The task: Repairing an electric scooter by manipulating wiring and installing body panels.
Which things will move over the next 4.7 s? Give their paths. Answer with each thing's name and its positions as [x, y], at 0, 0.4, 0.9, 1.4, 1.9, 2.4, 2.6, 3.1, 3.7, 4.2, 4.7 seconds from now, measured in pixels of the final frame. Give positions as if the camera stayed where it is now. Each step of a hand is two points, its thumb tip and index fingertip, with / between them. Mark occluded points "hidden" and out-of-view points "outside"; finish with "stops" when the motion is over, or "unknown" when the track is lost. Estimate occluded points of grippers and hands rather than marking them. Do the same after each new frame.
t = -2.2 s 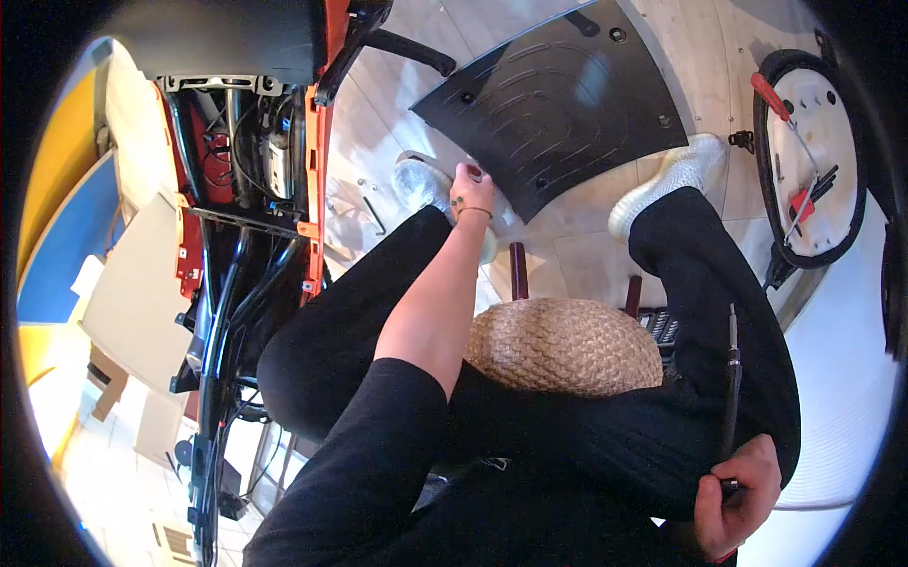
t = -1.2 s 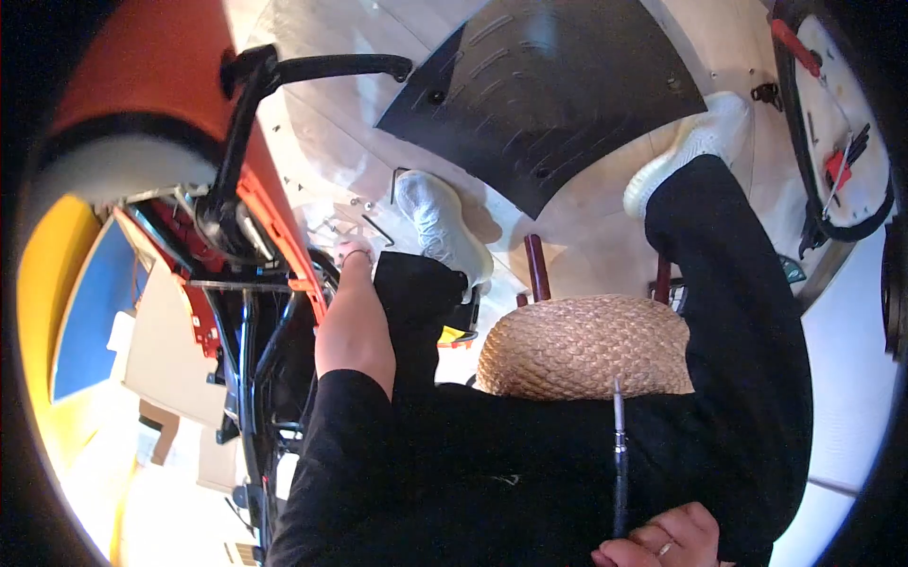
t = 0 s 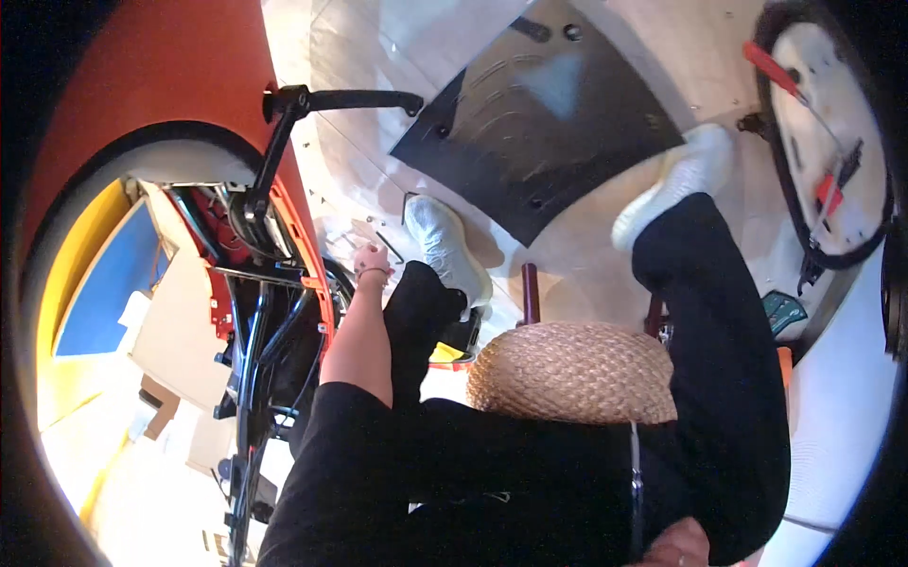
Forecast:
black L-shaped socket screwdriver: [637, 503] [646, 529] [612, 490] [521, 563] outside outside hidden hidden hidden hidden hidden
left hand: [377, 243]/[376, 250] [516, 363]/[522, 361] [500, 462]/[503, 464] [471, 491]/[480, 491] [472, 487]/[480, 488] outside outside outside unknown
right hand: outside/[632, 566] [632, 548]/[641, 550] [601, 495]/[611, 481] outside outside outside unknown

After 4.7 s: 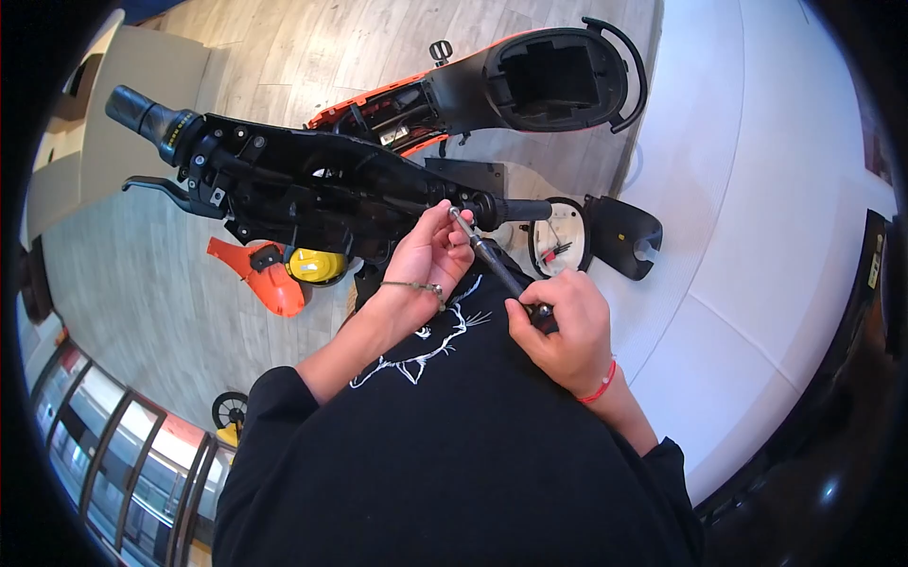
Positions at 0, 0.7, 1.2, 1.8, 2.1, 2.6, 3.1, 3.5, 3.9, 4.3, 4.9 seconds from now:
black L-shaped socket screwdriver: [498, 265] [510, 256] [515, 227] [490, 202] [485, 194] [488, 201] [492, 206] [491, 207] [487, 204] [479, 199] [487, 186]
small silver screw: [454, 211] [455, 217] [459, 198] [441, 186] [441, 187] [442, 190] [445, 190] hidden hidden hidden [438, 186]
left hand: [443, 201]/[454, 215] [447, 207]/[456, 221] [450, 197]/[468, 197] [449, 208]/[455, 186] [449, 210]/[457, 188] [447, 211]/[461, 190] [448, 223]/[449, 207] [441, 203]/[438, 185] [440, 196]/[437, 183] [438, 193]/[432, 180] [469, 233]/[484, 237]
right hand: [520, 304]/[537, 295] [541, 287]/[545, 262] [548, 248]/[554, 221] [521, 207]/[519, 185] [515, 194]/[508, 172] [525, 207]/[522, 184] [524, 215]/[526, 193] [521, 212]/[520, 190] [515, 212]/[518, 190] [503, 201]/[506, 179] [498, 186]/[507, 178]

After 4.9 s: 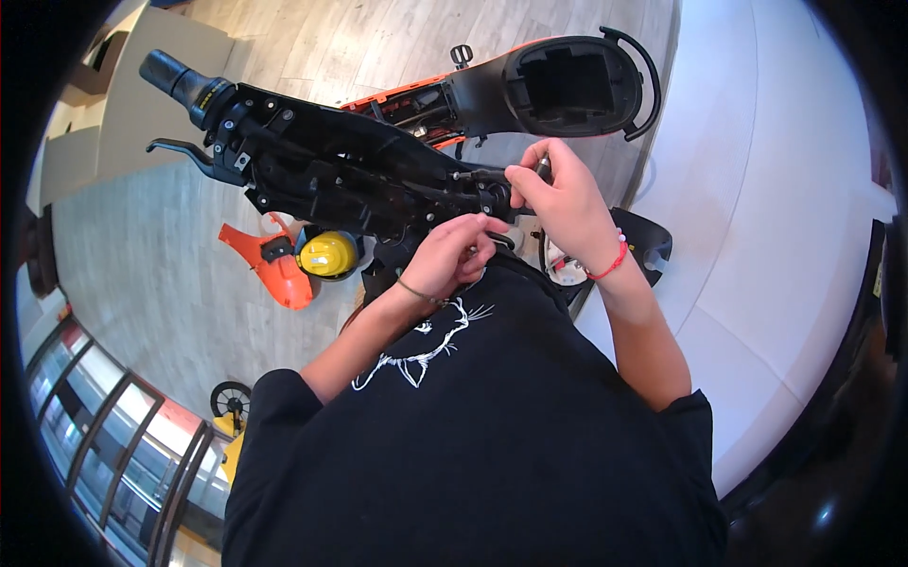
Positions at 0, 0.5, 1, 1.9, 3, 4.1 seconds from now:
left hand: [483, 222]/[497, 227] [489, 177]/[506, 181] [486, 170]/[498, 179] [489, 166]/[496, 182] [482, 166]/[489, 184] [490, 167]/[501, 178]
right hand: [513, 174]/[523, 168] [531, 186]/[536, 175] [532, 184]/[538, 176] [539, 183]/[549, 182] [532, 195]/[535, 174] [541, 191]/[540, 170]

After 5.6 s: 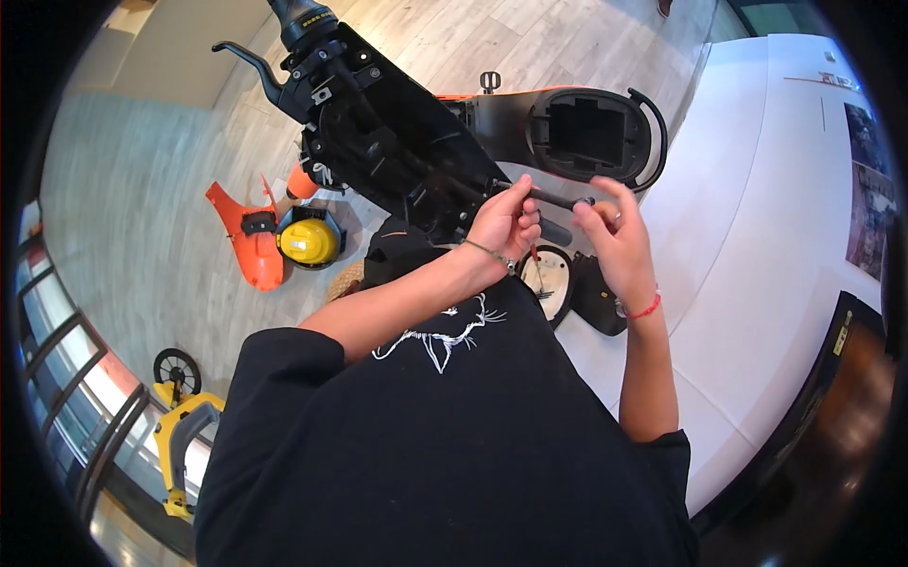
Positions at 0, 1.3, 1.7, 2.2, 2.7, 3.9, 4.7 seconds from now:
black L-shaped socket screwdriver: [548, 197] [541, 195] [544, 190] [543, 188] [540, 182] [545, 180] [535, 184]
left hand: [521, 174]/[533, 191] [535, 186]/[538, 213] [532, 198]/[534, 179] [527, 195]/[528, 179] [532, 192]/[527, 175] [529, 183]/[539, 176] [538, 196]/[536, 178]
right hand: [582, 199]/[580, 214] [569, 204]/[568, 222] [572, 189]/[561, 228] [579, 183]/[577, 164] [568, 180]/[567, 215] [576, 194]/[588, 176] [556, 192]/[556, 222]

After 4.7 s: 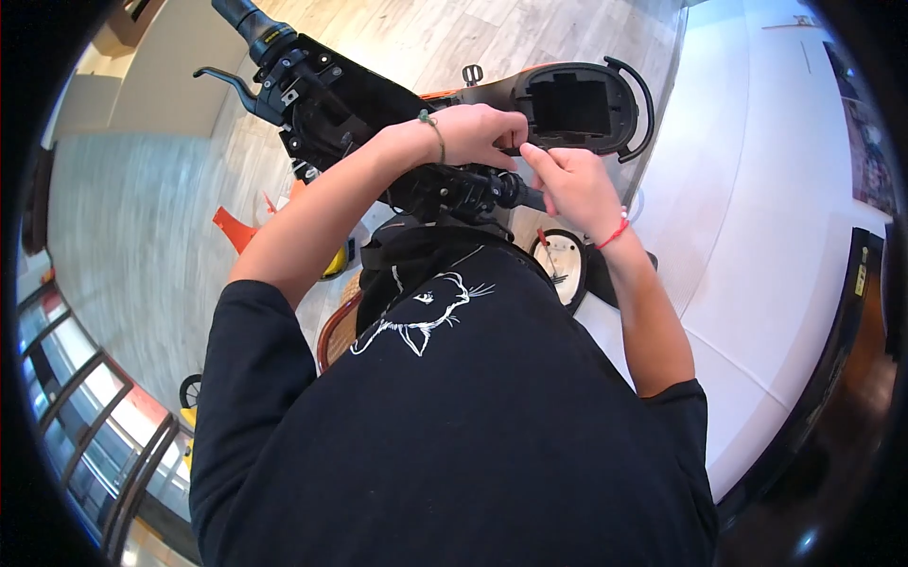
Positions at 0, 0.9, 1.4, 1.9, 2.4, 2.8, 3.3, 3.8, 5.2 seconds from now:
black L-shaped socket screwdriver: [508, 150] [517, 151] [504, 151] [519, 124] [396, 146] [367, 160] [370, 171] [353, 167] hidden
small silver screw: hidden hidden hidden hidden [332, 165] [332, 153] [332, 162] [330, 144] [333, 120]
left hand: [515, 163]/[510, 146] [516, 162]/[520, 151] [448, 138]/[478, 129] [319, 177]/[322, 168] [327, 169]/[334, 155] [321, 153]/[338, 145] [321, 159]/[336, 153] [321, 144]/[342, 136] [323, 126]/[350, 107]
right hand: [526, 152]/[536, 184] [533, 173]/[540, 145] [527, 151]/[532, 145] [554, 145]/[560, 120] [432, 204]/[459, 140] [392, 232]/[418, 161] [396, 252]/[406, 180] [380, 248]/[367, 183] unknown

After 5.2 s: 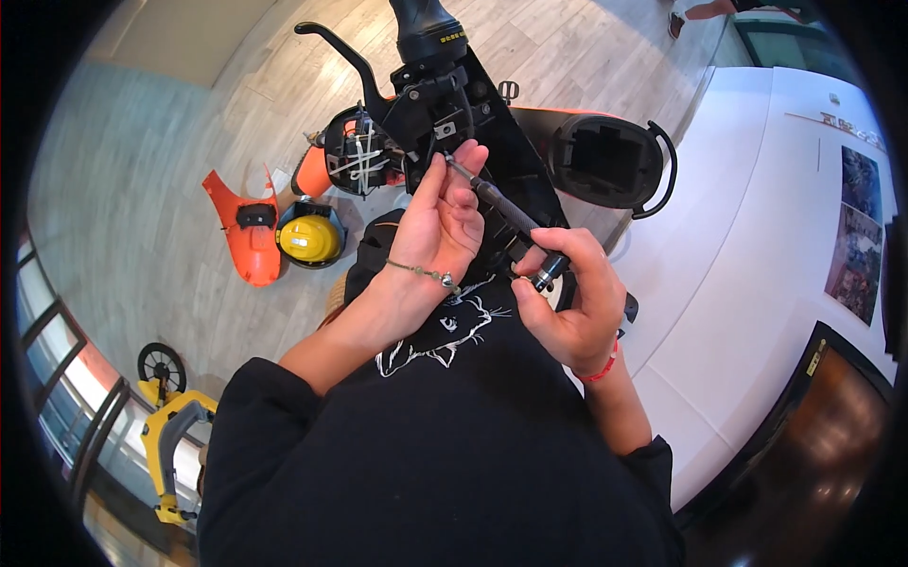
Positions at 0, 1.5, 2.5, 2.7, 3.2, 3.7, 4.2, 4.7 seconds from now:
black L-shaped socket screwdriver: hidden [497, 194] [490, 202] [495, 202] [491, 212] [505, 209] stops
left hand: [430, 159]/[465, 147] [453, 175]/[482, 167] [452, 164]/[480, 167] [463, 162]/[485, 180] [467, 180]/[488, 187] [459, 173]/[487, 174] [474, 182]/[488, 183] [465, 182]/[497, 178]

